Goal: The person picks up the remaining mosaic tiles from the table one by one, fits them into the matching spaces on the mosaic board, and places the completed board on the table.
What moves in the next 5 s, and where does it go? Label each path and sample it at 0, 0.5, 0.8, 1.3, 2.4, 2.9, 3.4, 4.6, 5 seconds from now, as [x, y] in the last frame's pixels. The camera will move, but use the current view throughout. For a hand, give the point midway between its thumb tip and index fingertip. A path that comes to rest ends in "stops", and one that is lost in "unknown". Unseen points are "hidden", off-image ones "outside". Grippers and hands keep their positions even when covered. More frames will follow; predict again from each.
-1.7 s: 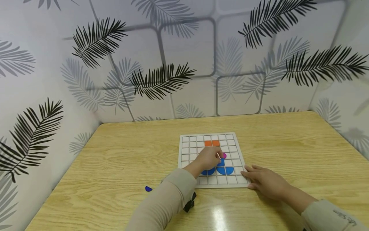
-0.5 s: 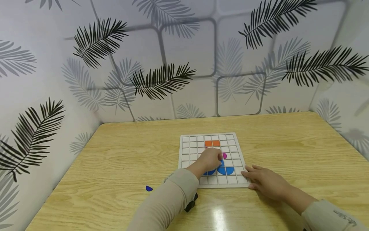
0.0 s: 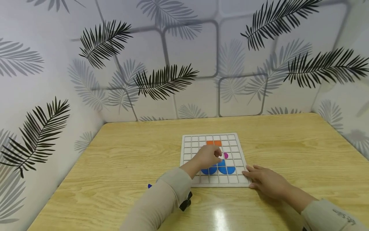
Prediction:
blue quarter-circle tile: hidden hidden [162, 192] [162, 192] [162, 190] [163, 191] [163, 191] [194, 173] [203, 167]
left hand: [220, 155] [208, 154] [200, 155] [185, 164] [166, 185] [167, 186] [167, 185] [195, 165] [204, 160]

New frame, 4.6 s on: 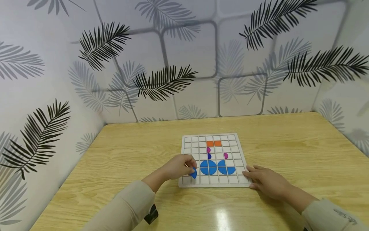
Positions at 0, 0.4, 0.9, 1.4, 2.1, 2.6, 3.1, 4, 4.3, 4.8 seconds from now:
blue quarter-circle tile: [194, 173] [203, 168] [215, 163] [228, 162] stops
left hand: [195, 165] [203, 160] [214, 156] [225, 156] [227, 156] [227, 158] [227, 158] [221, 152] [216, 155] [199, 158]

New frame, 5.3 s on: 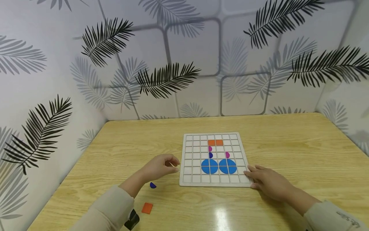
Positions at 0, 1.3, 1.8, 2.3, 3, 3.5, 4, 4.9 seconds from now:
dark blue semicircle tile: [153, 185] [153, 185] [153, 185] [154, 182] [176, 168] [198, 159] [215, 152] [227, 147]
left hand: [181, 163] [158, 179] [157, 179] [158, 175] [180, 163] [200, 154] [215, 147] [226, 142]

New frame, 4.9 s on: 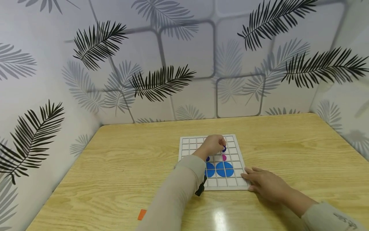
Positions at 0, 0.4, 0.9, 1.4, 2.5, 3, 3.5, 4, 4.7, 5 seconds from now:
left hand: [222, 145] [222, 145] [223, 146] [222, 147] [209, 147] [195, 163] [174, 179] [156, 199] [150, 206] [151, 206]

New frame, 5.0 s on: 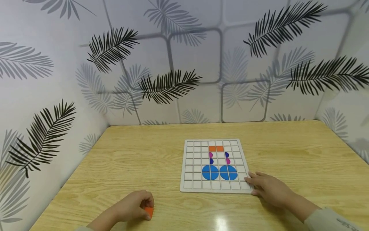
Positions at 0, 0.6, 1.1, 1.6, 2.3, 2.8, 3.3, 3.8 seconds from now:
orange square tile: [149, 212] [159, 203] [179, 184] [199, 165] [221, 150] [227, 148] stops
left hand: [156, 205] [164, 193] [181, 177] [199, 160] [220, 145] [225, 143] stops

